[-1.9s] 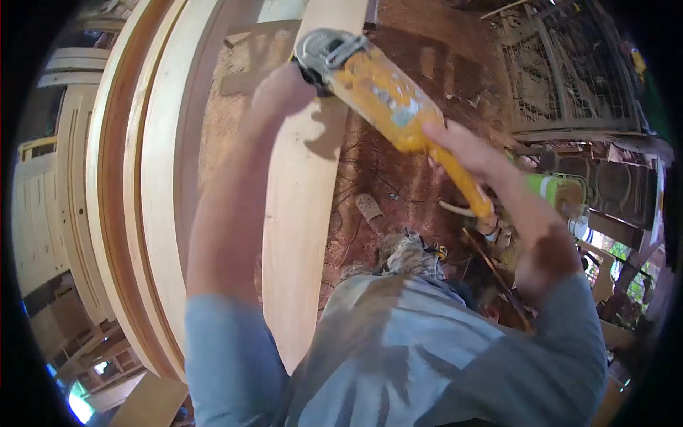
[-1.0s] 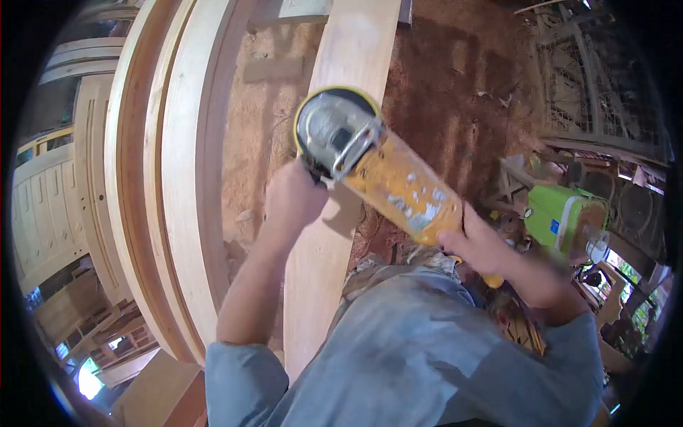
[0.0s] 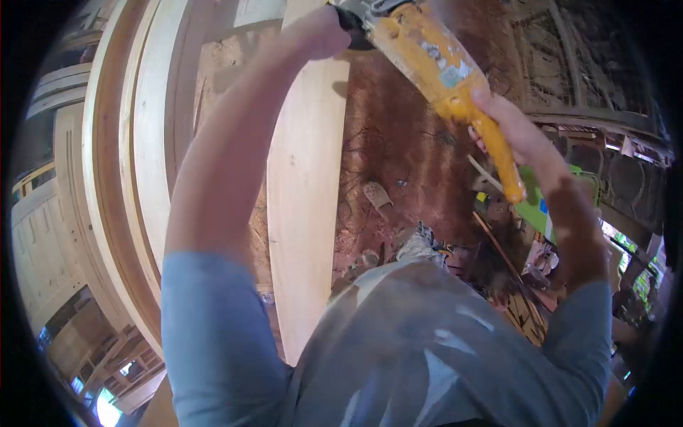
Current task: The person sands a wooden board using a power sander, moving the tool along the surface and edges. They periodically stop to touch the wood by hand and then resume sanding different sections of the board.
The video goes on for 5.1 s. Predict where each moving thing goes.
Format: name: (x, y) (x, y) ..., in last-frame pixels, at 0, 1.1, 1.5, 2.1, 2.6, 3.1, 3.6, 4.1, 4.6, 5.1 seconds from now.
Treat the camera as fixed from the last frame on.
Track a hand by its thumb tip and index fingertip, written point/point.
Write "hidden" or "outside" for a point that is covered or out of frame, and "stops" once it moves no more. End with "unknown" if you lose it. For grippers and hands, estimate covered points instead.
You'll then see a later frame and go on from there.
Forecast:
yellow power sander: (427, 59) (373, 340) (363, 324) (403, 80) outside (364, 54) (381, 198) (374, 345) (325, 374) (327, 336)
left hand: (343, 36)/(335, 34) (343, 354)/(338, 346) (327, 333)/(318, 326) (313, 68)/(303, 56) (317, 246)/(307, 253) (311, 249)/(276, 247) (278, 342)/(266, 343) (317, 371)/(310, 363) (328, 386)/(322, 379) (317, 369)/(319, 365)
right hand: (471, 87)/(462, 108) (419, 364)/(422, 330) (411, 352)/(415, 318) (454, 128)/(445, 133) outside (411, 78)/(413, 100) (449, 240)/(440, 235) (425, 354)/(414, 327) (355, 413)/(343, 383) (386, 345)/(368, 308)

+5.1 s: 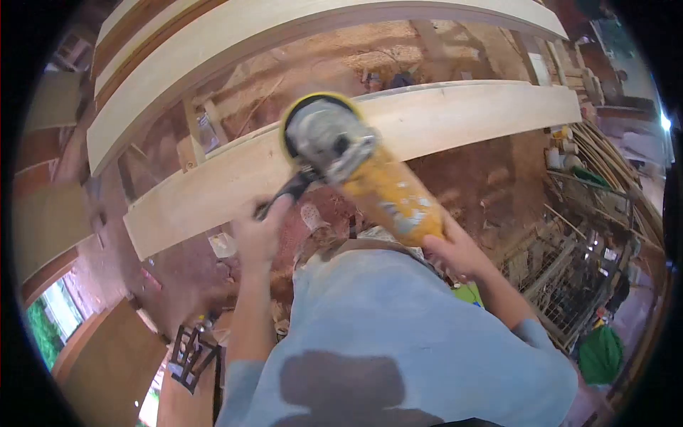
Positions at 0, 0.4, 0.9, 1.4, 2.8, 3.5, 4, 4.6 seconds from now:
yellow power sander: (376, 179) (493, 153) (454, 215) (286, 254) (441, 205) (218, 254) (187, 256) (170, 268)
left hand: (286, 197)/(277, 201) (441, 126)/(416, 123) (386, 204)/(365, 199) (224, 275)/(218, 275) (358, 203)/(341, 203) (185, 291)/(191, 299) (166, 290)/(174, 305) (163, 295)/(158, 292)
right hand: (422, 238)/(422, 203) (506, 213)/(493, 207) (472, 275)/(463, 261) (334, 308)/(350, 268) (466, 263)/(457, 252) (275, 289)/(282, 250) (232, 281)/(241, 243) (198, 291)/(208, 254)

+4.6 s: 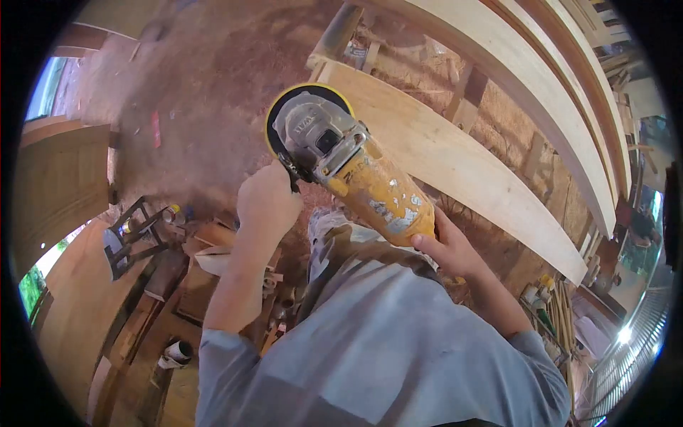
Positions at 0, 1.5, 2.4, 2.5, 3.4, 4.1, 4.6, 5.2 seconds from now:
yellow power sander: (361, 176) (430, 188) (503, 214) (499, 209) (402, 146) (421, 123) (410, 109) (439, 166)
long pale wooden board: (464, 165) (447, 176) (456, 166) (454, 149) (489, 144) stops
left hand: (290, 186)/(281, 176) (247, 49)/(255, 71) (305, 66)/(302, 61) (305, 66)/(299, 52) (326, 136)/(295, 159) (345, 102)/(319, 127) (347, 103)/(335, 95) (375, 168)/(368, 162)
right hand: (414, 236)/(416, 202) (427, 273)/(446, 240) (480, 273)/(488, 249) (478, 268)/(484, 242) (447, 204)/(442, 187) (459, 187)/(451, 170) (445, 173)/(439, 161) (478, 218)/(466, 202)

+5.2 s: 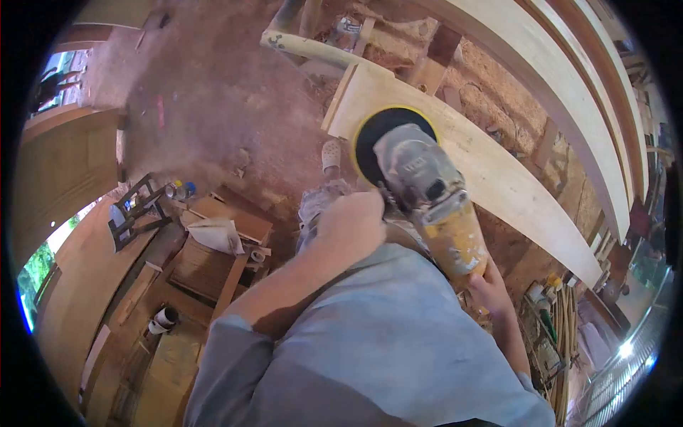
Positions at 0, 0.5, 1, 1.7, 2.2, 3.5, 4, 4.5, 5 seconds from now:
yellow power sander: (443, 217) (450, 213) (409, 195) (518, 271) (453, 221) (512, 257) (484, 231) (398, 181) (490, 249)
left hand: (374, 218)/(369, 209) (376, 214)/(373, 204) (352, 185)/(346, 174) (501, 244)/(500, 238) (402, 207)/(397, 192) (491, 242)/(487, 230) (440, 210)/(436, 200) (346, 174)/(336, 163) (447, 237)/(439, 228)
right hand: (472, 273)/(468, 246) (477, 265)/(473, 235) (444, 258)/(451, 226) (497, 316)/(487, 301) (466, 288)/(462, 258) (503, 307)/(496, 291) (491, 287)/(486, 263) (443, 246)/(447, 212) (504, 299)/(496, 271)

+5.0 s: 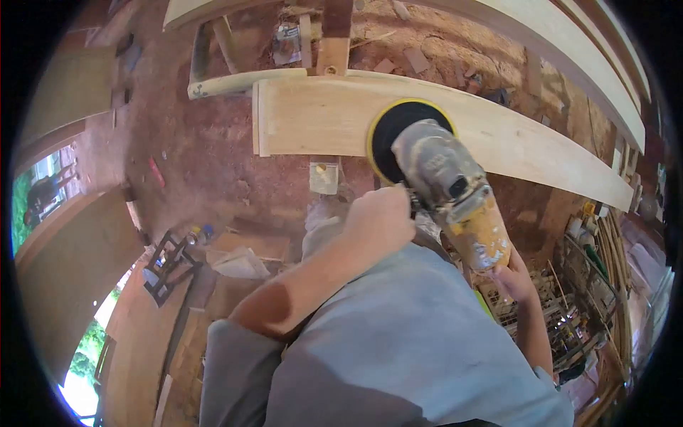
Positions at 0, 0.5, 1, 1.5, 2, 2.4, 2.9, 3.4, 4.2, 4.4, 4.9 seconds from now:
yellow power sander: (464, 210) (477, 185) (354, 145) (342, 147) (462, 176) (545, 211) (505, 208) (391, 170) (383, 162) (386, 170) (447, 215)
left hand: (402, 214)/(393, 206) (422, 168)/(415, 157) (277, 147)/(274, 140) (276, 151)/(271, 145) (397, 155)/(387, 144) (524, 172)/(521, 166) (468, 175)/(463, 164) (331, 162)/(325, 142) (306, 158)/(303, 150) (305, 165)/(302, 159) (380, 227)/(374, 217)
right hand: (498, 265)/(490, 230) (495, 251)/(489, 227) (404, 208)/(412, 178) (401, 211)/(409, 178) (485, 240)/(483, 213) (531, 264)/(517, 256) (503, 268)/(502, 245) (438, 241)/(443, 201) (440, 237)/(448, 193) (439, 239)/(447, 197) (491, 270)/(489, 224)

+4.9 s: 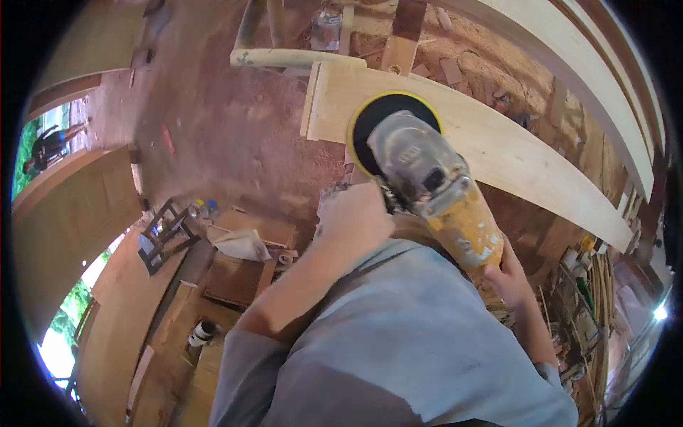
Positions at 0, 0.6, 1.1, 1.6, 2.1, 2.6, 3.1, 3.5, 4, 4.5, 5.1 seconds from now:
yellow power sander: (448, 205) (380, 178) (484, 216) (547, 245) (458, 206) (390, 160) (425, 162) (447, 168) (385, 140) (429, 153) (511, 198)
left hand: (381, 206)/(376, 196) (319, 180)/(313, 172) (422, 212)/(413, 203) (522, 223)/(519, 215) (398, 196)/(392, 187) (314, 145)/(309, 137) (351, 137)/(343, 127) (378, 147)/(371, 136) (305, 125)/(304, 121) (355, 138)/(345, 126) (465, 171)/(460, 160)
right hand: (486, 265)/(487, 223) (436, 238)/(448, 194) (510, 272)/(509, 237) (524, 295)/(516, 280) (480, 270)/(483, 236) (426, 227)/(440, 189) (457, 236)/(464, 202) (473, 242)/(480, 210) (435, 211)/(442, 176) (466, 227)/(468, 194) (516, 258)/(513, 237)

